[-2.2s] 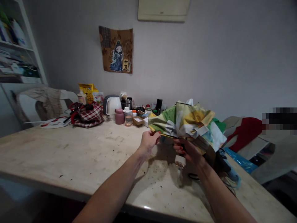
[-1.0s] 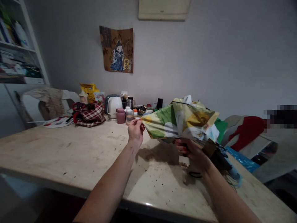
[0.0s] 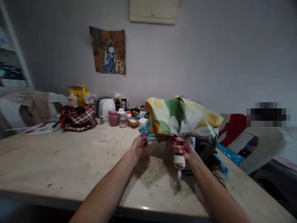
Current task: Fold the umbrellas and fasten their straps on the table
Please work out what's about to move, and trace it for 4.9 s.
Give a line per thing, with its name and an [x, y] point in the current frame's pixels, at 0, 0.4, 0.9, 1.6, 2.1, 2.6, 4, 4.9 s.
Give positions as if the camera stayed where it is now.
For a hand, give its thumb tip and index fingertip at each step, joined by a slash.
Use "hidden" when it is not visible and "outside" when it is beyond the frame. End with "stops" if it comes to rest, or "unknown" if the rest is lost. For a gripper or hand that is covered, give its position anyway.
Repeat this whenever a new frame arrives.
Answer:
yellow-green floral folding umbrella: [180, 122] [182, 122] [181, 121] [179, 122] [187, 121] [176, 124] stops
left hand: [149, 135]/[145, 134] [144, 126]/[139, 130] [157, 137]/[149, 124] [148, 136]/[149, 136] [149, 135]/[147, 130] [149, 134]/[143, 128] [147, 135]/[144, 136] [148, 143]/[150, 133]
right hand: [176, 139]/[179, 142] [177, 136]/[181, 140] [176, 134]/[178, 137] [172, 136]/[177, 140] [180, 132]/[184, 135] [169, 138]/[173, 142] [176, 139]/[180, 142] [176, 139]/[179, 142]

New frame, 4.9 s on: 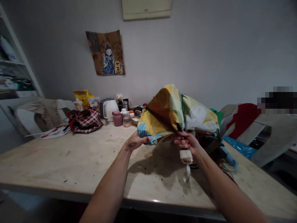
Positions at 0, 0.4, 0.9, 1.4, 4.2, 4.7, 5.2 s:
yellow-green floral folding umbrella: [179, 118] [179, 118] [188, 115] [185, 115] [165, 125] [145, 116] [148, 118]
left hand: [149, 139]/[152, 130] [150, 139]/[152, 135] [146, 124]/[146, 130] [138, 122]/[138, 128] [164, 138]/[159, 141] [150, 130]/[142, 136] [152, 130]/[148, 137]
right hand: [178, 133]/[182, 137] [178, 133]/[182, 138] [185, 129]/[189, 135] [179, 132]/[183, 136] unknown

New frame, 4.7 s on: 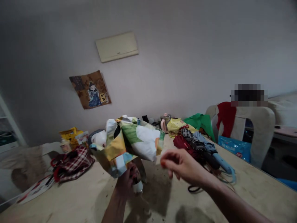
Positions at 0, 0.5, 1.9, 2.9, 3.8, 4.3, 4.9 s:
yellow-green floral folding umbrella: [130, 146] [131, 148] [129, 146] [130, 147] [138, 148] [137, 148] [132, 146]
left hand: [136, 161]/[131, 170] [140, 159]/[138, 168] [135, 160]/[130, 169] [136, 163]/[130, 169] [139, 163]/[133, 170] [140, 164]/[133, 170] [134, 161]/[128, 168]
right hand: [160, 162]/[161, 165] [155, 141]/[155, 134] [155, 147]/[151, 139] [157, 141]/[157, 128] [162, 148]/[158, 152] [162, 148]/[157, 149] [166, 137]/[167, 136]

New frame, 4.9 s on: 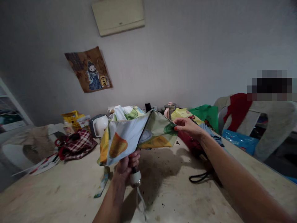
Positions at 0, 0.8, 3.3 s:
yellow-green floral folding umbrella: [135, 134] [123, 136] [131, 138]
left hand: [137, 150]/[130, 156] [131, 142]/[126, 152] [142, 150]/[137, 159]
right hand: [173, 128]/[173, 126] [162, 130]/[166, 135] [160, 145]/[161, 147]

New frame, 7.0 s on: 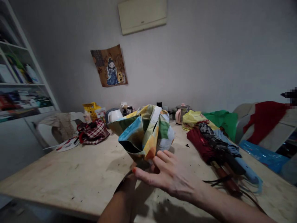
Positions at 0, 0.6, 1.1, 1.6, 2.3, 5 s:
yellow-green floral folding umbrella: [144, 134] [145, 134] [150, 130] [151, 129] [152, 127] [148, 140]
right hand: [153, 170]/[134, 169] [172, 144]/[170, 140] [177, 127]/[179, 126] [179, 128]/[179, 126] [175, 127]/[177, 131] [158, 135]/[147, 126]

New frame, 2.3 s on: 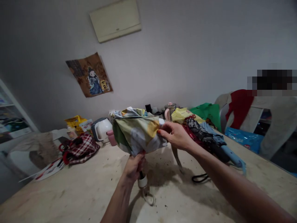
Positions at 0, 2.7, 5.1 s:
yellow-green floral folding umbrella: [138, 133] [136, 148] [150, 153]
left hand: [146, 152]/[139, 159] [135, 147]/[139, 145] [144, 155]/[146, 154]
right hand: [160, 130]/[163, 133] [144, 140]/[132, 134] [150, 143]/[152, 143]

